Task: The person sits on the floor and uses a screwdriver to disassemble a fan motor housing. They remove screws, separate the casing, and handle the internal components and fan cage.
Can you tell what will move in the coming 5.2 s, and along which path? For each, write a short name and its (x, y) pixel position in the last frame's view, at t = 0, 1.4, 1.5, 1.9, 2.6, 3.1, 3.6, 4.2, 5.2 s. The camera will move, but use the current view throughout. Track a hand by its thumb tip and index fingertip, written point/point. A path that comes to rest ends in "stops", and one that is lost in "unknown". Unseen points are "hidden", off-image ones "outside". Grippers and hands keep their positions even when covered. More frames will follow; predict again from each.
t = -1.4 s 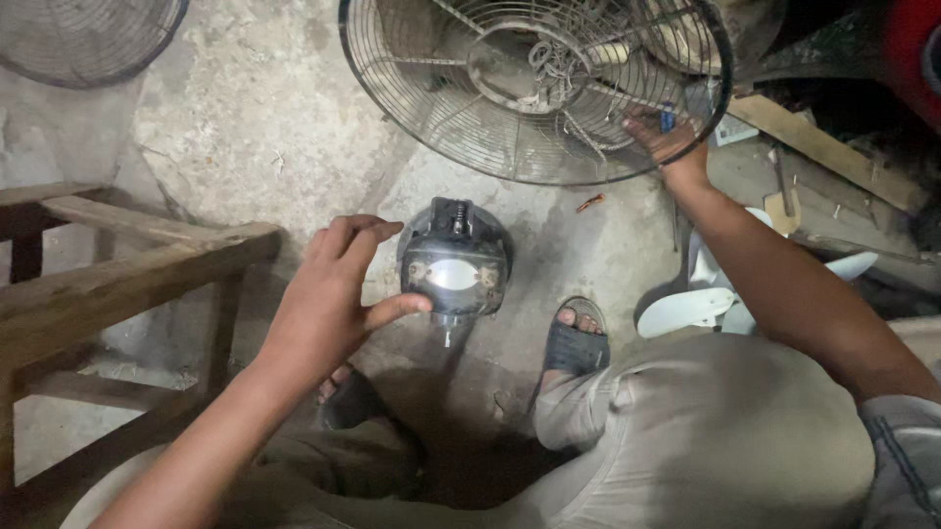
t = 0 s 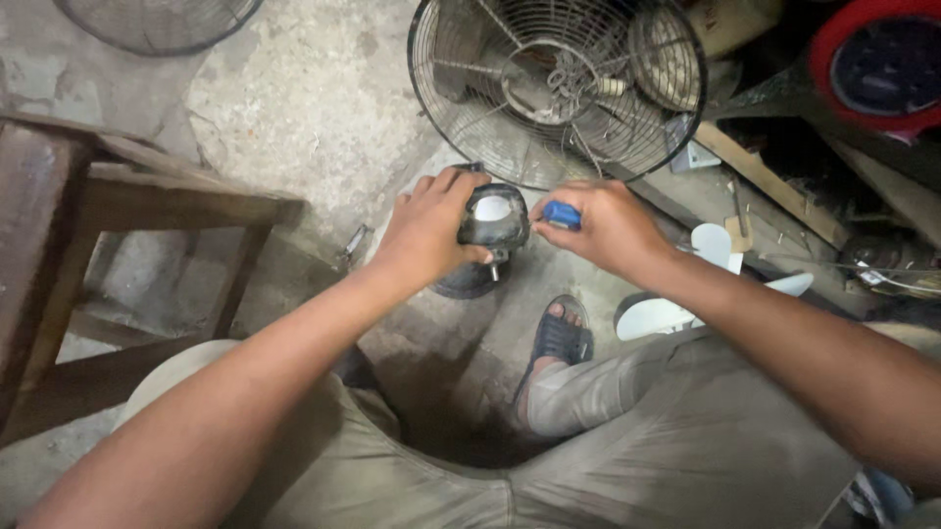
blue-handled screwdriver: (563, 216) (566, 218) (572, 215) (735, 183) (688, 150) (708, 177) (755, 229) (561, 191) (532, 195)
left hand: (484, 263)/(486, 179) (462, 270)/(495, 178) (462, 268)/(491, 175) (458, 264)/(473, 162) (444, 227)/(463, 174) (427, 242)/(444, 176) (424, 262)/(416, 176) (450, 224)/(451, 217) (471, 238)/(473, 240)
right hand: (538, 232)/(539, 214) (551, 232)/(546, 221) (562, 234)/(553, 221) (708, 213)/(702, 207) (657, 141)/(665, 141) (687, 158)/(687, 165) (733, 209)/(703, 220) (528, 191)/(537, 160) (518, 239)/(505, 161)

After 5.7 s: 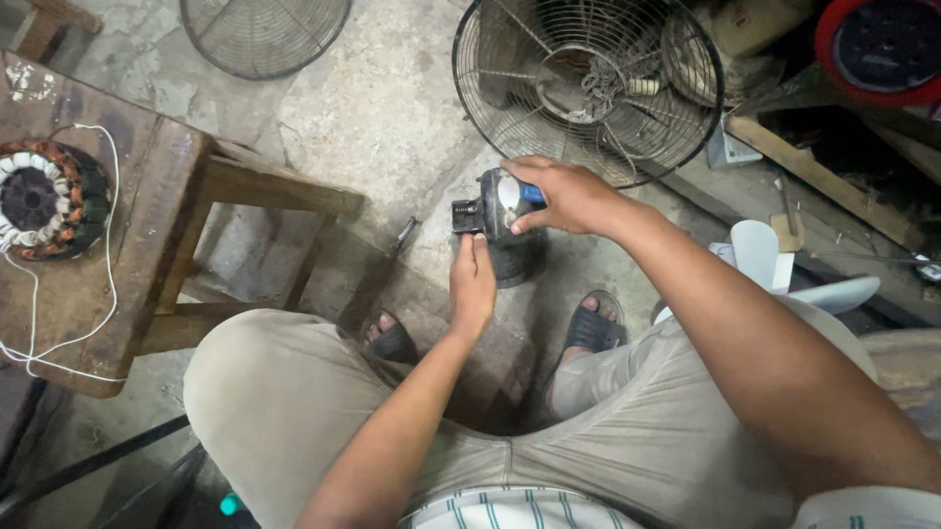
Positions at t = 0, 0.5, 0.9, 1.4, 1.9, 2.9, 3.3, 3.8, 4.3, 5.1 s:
black fan motor on round-based stand: (503, 215) (502, 218) (506, 210) (511, 206) (507, 213) (514, 242) stops
blue-handled screwdriver: (534, 195) (534, 197) (545, 198) (545, 217) (544, 210) (628, 229) (615, 230) (651, 214) (651, 220) (643, 215)
left hand: (479, 238)/(484, 247) (480, 238)/(497, 243) (496, 247)/(514, 261) (525, 270)/(533, 286) (443, 266)/(441, 277) (458, 194)/(450, 179) (469, 211)/(453, 206) (472, 215)/(483, 203) (487, 223)/(495, 209) (506, 217)/(487, 213)
right hand: (517, 235)/(504, 163) (521, 238)/(506, 167) (536, 234)/(510, 167) (512, 235)/(562, 169) (535, 241)/(526, 165) (579, 242)/(577, 219) (558, 239)/(567, 214) (608, 227)/(614, 213) (607, 235)/(611, 220) (600, 228)/(606, 214)

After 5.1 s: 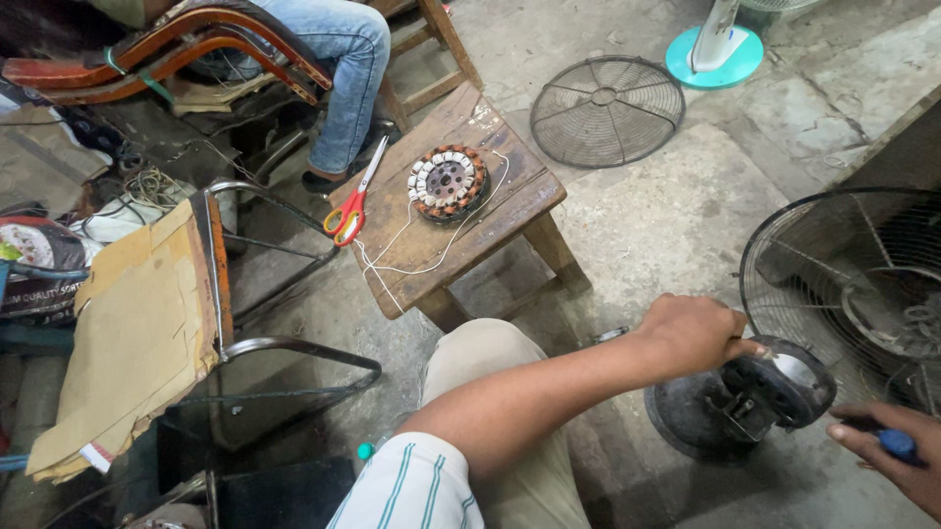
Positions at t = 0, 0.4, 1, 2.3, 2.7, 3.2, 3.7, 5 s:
black fan motor on round-based stand: (770, 386) (782, 380) (812, 381) (797, 298) (757, 277) (750, 286) (789, 313) (754, 377)
blue-handled screwdriver: (898, 445) outside outside outside outside outside (881, 397) (846, 379)
left hand: (763, 355)/(733, 341) (742, 361)/(712, 336) (774, 414)/(833, 342) (784, 314)/(789, 270) (745, 257)/(732, 246) (722, 275)/(722, 252) (741, 330)/(779, 285) (690, 360)/(681, 368)
right hand: (831, 428)/(839, 419) (895, 397)/(878, 413) outside outside outside outside (875, 335)/(863, 351) (786, 361)/(790, 347)

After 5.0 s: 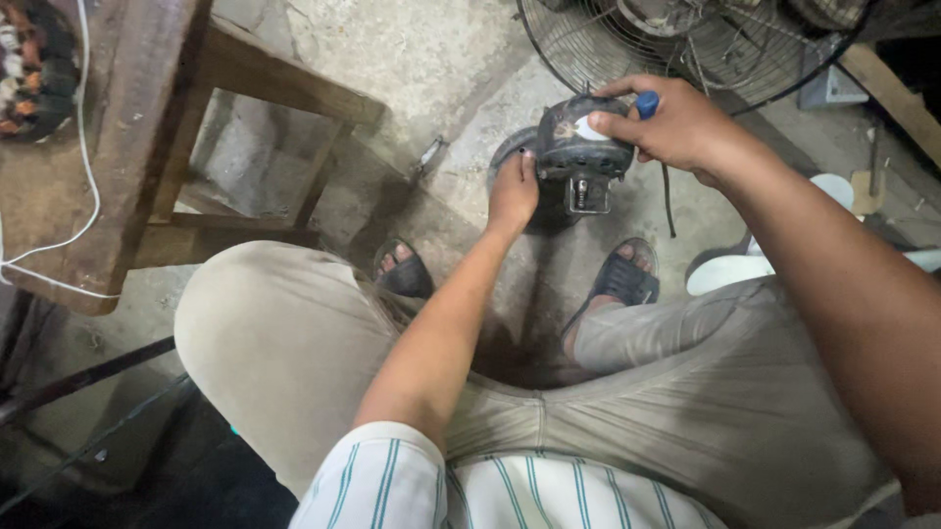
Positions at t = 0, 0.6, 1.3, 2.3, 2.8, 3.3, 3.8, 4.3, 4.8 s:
black fan motor on round-based stand: (576, 151) (573, 141) (572, 142) (569, 144) (576, 148) (581, 144) (598, 161) (599, 151) (566, 165)
blue-handled screwdriver: (648, 112) (642, 105) (639, 107) (635, 108) (643, 109) (646, 104) (669, 116) (680, 112) (598, 163)
left hand: (529, 156)/(527, 166) (530, 165)/(526, 148) (530, 162)/(527, 171) (535, 176)/(533, 173) (537, 157)/(531, 162) (534, 150)/(533, 153) (539, 159)/(542, 166) (550, 158)/(551, 165) (532, 161)/(534, 164)
right hand: (590, 124)/(593, 101) (583, 117)/(589, 99) (583, 119)/(590, 100) (581, 120)/(587, 98) (583, 122)/(590, 98) (591, 126)/(597, 102) (614, 130)/(622, 107) (633, 103)/(663, 104) (555, 187)/(611, 127)

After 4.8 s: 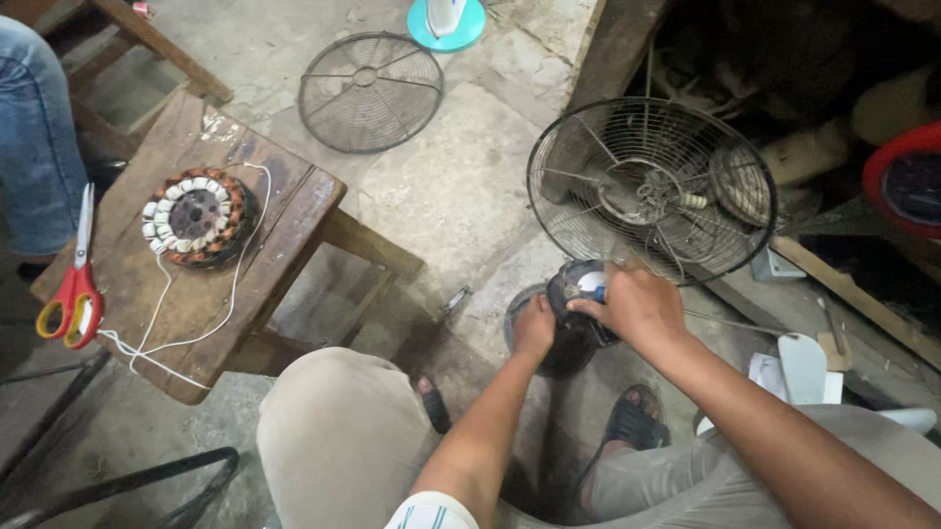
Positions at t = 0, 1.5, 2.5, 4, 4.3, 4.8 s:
black fan motor on round-based stand: (573, 300) (562, 286) (549, 298) (562, 290) (559, 297) (566, 302)
blue-handled screwdriver: (603, 295) (607, 280) (598, 284) (640, 268) (639, 308) (609, 346)
left hand: (542, 297)/(542, 301) (529, 301)/(539, 301) (577, 323)/(572, 316) (546, 304)/(541, 295) (544, 306)/(544, 296) (544, 308)/(546, 302)
right hand: (573, 310)/(610, 272) (585, 317)/(588, 252) (583, 321)/(558, 263) (598, 272)/(590, 245) (646, 267)/(642, 277) (601, 308)/(612, 300)

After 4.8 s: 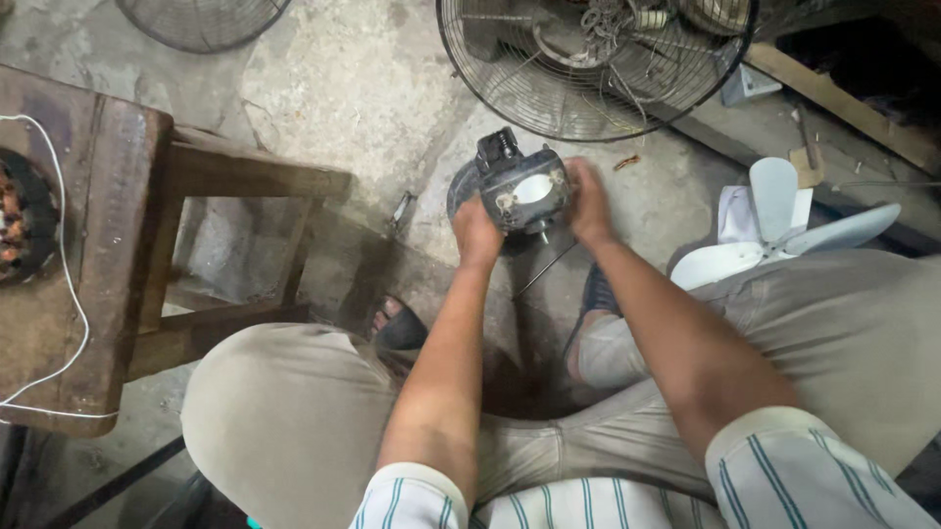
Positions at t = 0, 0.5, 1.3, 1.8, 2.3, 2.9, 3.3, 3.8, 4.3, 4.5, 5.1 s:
black fan motor on round-based stand: (520, 191) (526, 192) (522, 195) (525, 199) (526, 193) (544, 196) (538, 200) (543, 192) (535, 194) (533, 194) (529, 231)
left hand: (497, 204)/(498, 196) (496, 205)/(497, 196) (493, 206)/(496, 201) (495, 203)/(497, 192) (504, 203)/(501, 195) (504, 207)/(505, 176) (518, 198)/(491, 167) (526, 196)/(493, 171) (515, 186)/(507, 164) (518, 190)/(509, 170) (516, 201)/(512, 172)
right hand: (563, 185)/(574, 171) (542, 191)/(543, 174) (521, 191)/(519, 171) (534, 205)/(535, 188) (559, 197)/(542, 190) (538, 194)/(524, 197) (541, 191)/(526, 199) (536, 173)/(516, 187) (550, 160)/(524, 174) (544, 190)/(527, 190) (585, 225)/(536, 174)

